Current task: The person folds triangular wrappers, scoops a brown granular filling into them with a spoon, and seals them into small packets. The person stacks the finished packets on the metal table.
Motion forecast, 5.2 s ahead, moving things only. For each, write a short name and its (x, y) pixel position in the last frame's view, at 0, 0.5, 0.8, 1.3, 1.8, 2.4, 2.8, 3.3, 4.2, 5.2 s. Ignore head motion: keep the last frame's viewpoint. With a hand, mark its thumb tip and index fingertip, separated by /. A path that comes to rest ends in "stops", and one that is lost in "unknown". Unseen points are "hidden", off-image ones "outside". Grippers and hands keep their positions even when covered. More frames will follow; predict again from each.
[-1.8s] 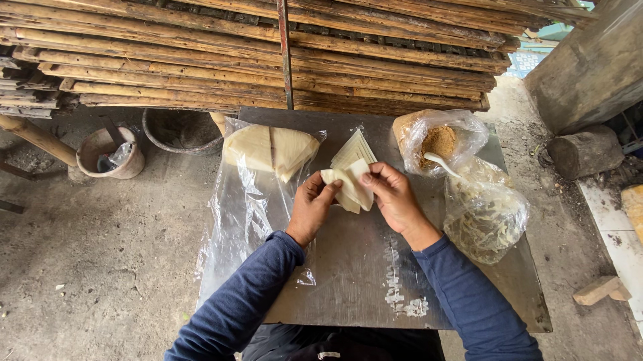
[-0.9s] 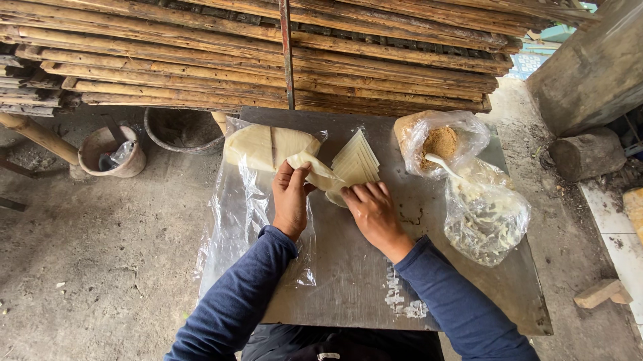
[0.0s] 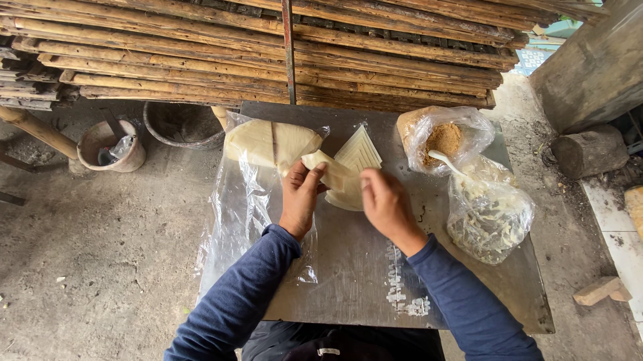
triangular pastry wrapper: (327, 168) (343, 184) (342, 185) (318, 170) (317, 170) (319, 169) (333, 166) (344, 177) (322, 172) (321, 173)
triangular pastry wrapper: hidden hidden (367, 177) (408, 155) (347, 189) (346, 192) (348, 204) (348, 204) (348, 204) hidden
triangular pastry wrapper: hidden hidden hidden hidden hidden hidden hidden hidden (408, 158) (346, 201)
left hand: (321, 165)/(324, 160) (348, 182)/(349, 180) (341, 175)/(342, 178) (311, 158)/(317, 155) (309, 156)/(315, 155) (311, 157)/(317, 155) (318, 160)/(331, 161) (349, 181)/(351, 181) (317, 161)/(321, 159) (315, 159)/(318, 161)
right hand: (360, 184)/(360, 179) (352, 186)/(350, 175) (376, 171)/(373, 168) (408, 153)/(408, 149) (349, 208)/(344, 195) (341, 219)/(338, 205) (368, 179)/(368, 173) (353, 192)/(360, 171) (425, 153)/(423, 147) (344, 221)/(340, 209)

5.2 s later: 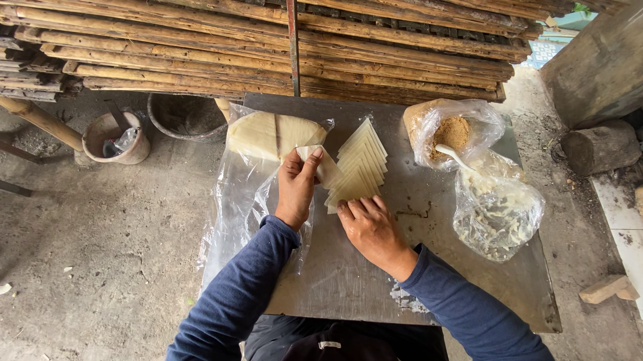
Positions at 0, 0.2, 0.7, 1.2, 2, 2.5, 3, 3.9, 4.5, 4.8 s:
triangular pastry wrapper: (323, 165) (323, 165) (338, 168) (360, 182) (346, 203) (344, 205) (344, 210) (352, 213) stops
triangular pastry wrapper: (349, 195) (349, 196) (349, 210) (349, 210) hidden hidden hidden hidden hidden hidden
left hand: (317, 151)/(320, 153) (318, 151)/(321, 154) (320, 151)/(336, 166) (351, 179)/(357, 184) (320, 154)/(337, 164) (327, 158)/(338, 168) (352, 185)/(348, 180) (348, 198)/(345, 191) stops
right hand: (346, 215)/(343, 203) (345, 218)/(341, 205) (362, 190)/(371, 175) (369, 182)/(368, 170) (353, 201)/(350, 196) (346, 219)/(340, 207) (336, 233)/(339, 215) (511, 226)/(497, 202) (502, 209)/(496, 192) (499, 216)/(490, 199)

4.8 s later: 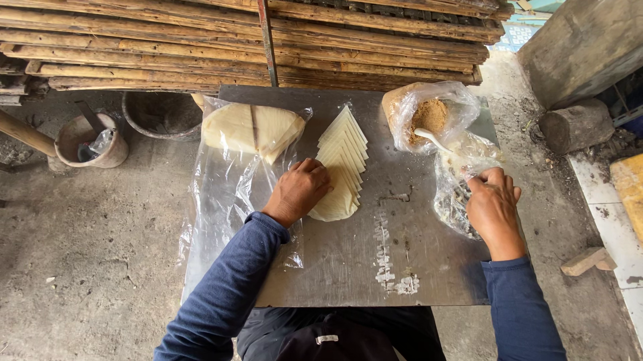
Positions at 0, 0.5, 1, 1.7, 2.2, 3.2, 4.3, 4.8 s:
left hand: (331, 188)/(326, 179) (331, 187)/(327, 176) (330, 191)/(324, 172) (335, 191)/(326, 160) stops
right hand: (477, 198)/(468, 181) (490, 194)/(474, 187) (375, 203)/(360, 181) (376, 177)/(351, 159) (372, 178)/(344, 167) (354, 167)/(351, 144) (363, 137)/(347, 142) (351, 164)/(342, 141)

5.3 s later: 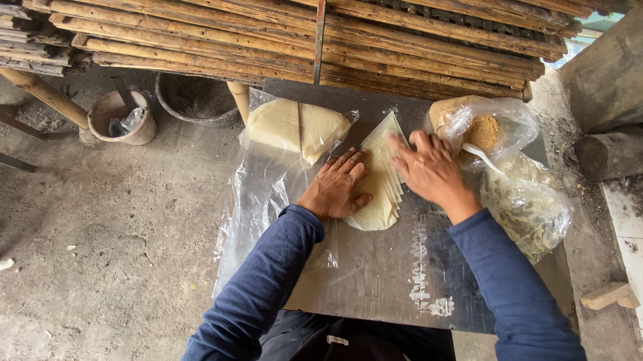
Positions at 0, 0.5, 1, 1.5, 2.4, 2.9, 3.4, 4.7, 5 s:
right hand: (393, 161)/(388, 137) (397, 151)/(394, 129) (431, 222)/(405, 200) (531, 229)/(513, 204) (535, 234)/(514, 220) (421, 173)/(401, 143) (417, 143)/(399, 124) (416, 139)/(390, 123) (421, 132)/(395, 121)

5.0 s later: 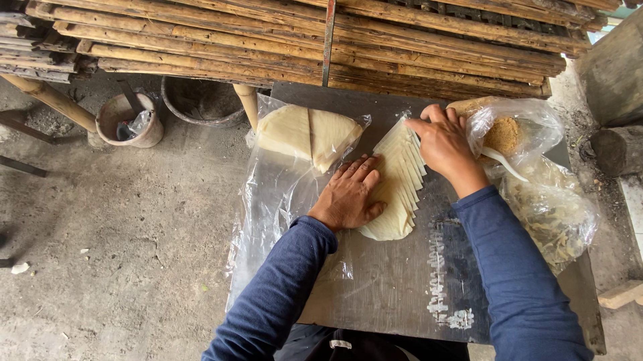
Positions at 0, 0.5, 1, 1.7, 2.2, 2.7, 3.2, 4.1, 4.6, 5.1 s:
white plastic spoon: (499, 158) (499, 158) (499, 158) (499, 158) (499, 158) (499, 158) (499, 158) (499, 158) (490, 161) (504, 142)
triangular pastry wrapper: (389, 221) (389, 221) (389, 221) (389, 221) (389, 221) (375, 216) (421, 182) (408, 263) stops
left hand: (381, 206)/(375, 176) (382, 206)/(376, 175) (382, 205)/(377, 175) (381, 206)/(375, 175) (381, 205)/(375, 174) (373, 191)/(375, 167) (367, 219)/(375, 176) (397, 278)/(379, 268) (396, 281)/(387, 275) (391, 277)/(383, 271)
right hand: (436, 137)/(408, 125) (429, 132)/(410, 113) (441, 144)/(413, 127) (441, 148)/(416, 130) (410, 214)/(404, 189) (387, 230)/(383, 212) (446, 181)/(454, 165) (437, 286)/(442, 269) (498, 180)/(495, 162) (515, 142)/(528, 128)

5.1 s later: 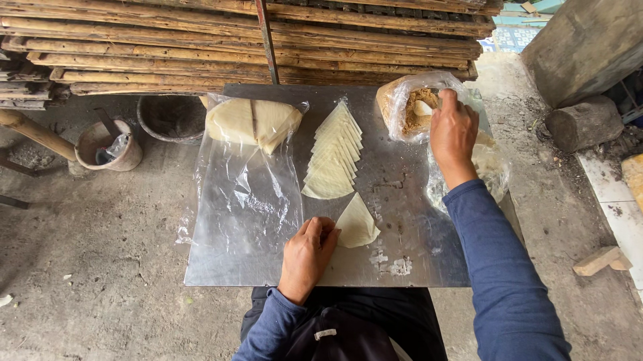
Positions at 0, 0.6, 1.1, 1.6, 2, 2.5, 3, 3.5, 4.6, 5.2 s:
white plastic spoon: (430, 110) (442, 118) (377, 216) (365, 225) (376, 220) (402, 187) (420, 122) stops
left hand: (336, 233)/(328, 227) (334, 231)/(326, 226) (332, 229)/(326, 222) (331, 229)/(326, 225) (331, 230)/(326, 225) (334, 233)/(328, 223) (333, 234)/(327, 222) (337, 234)/(337, 226) (352, 238)/(347, 221) (350, 238)/(346, 226)
right hand: (438, 108)/(444, 93) (459, 121)/(479, 108) (402, 216)/(413, 202) (390, 241)/(389, 235) (399, 223)/(407, 209) (430, 185)/(438, 167) (438, 110)/(448, 91) (383, 235)/(383, 210) (368, 230)/(369, 210) (362, 234)/(360, 222)

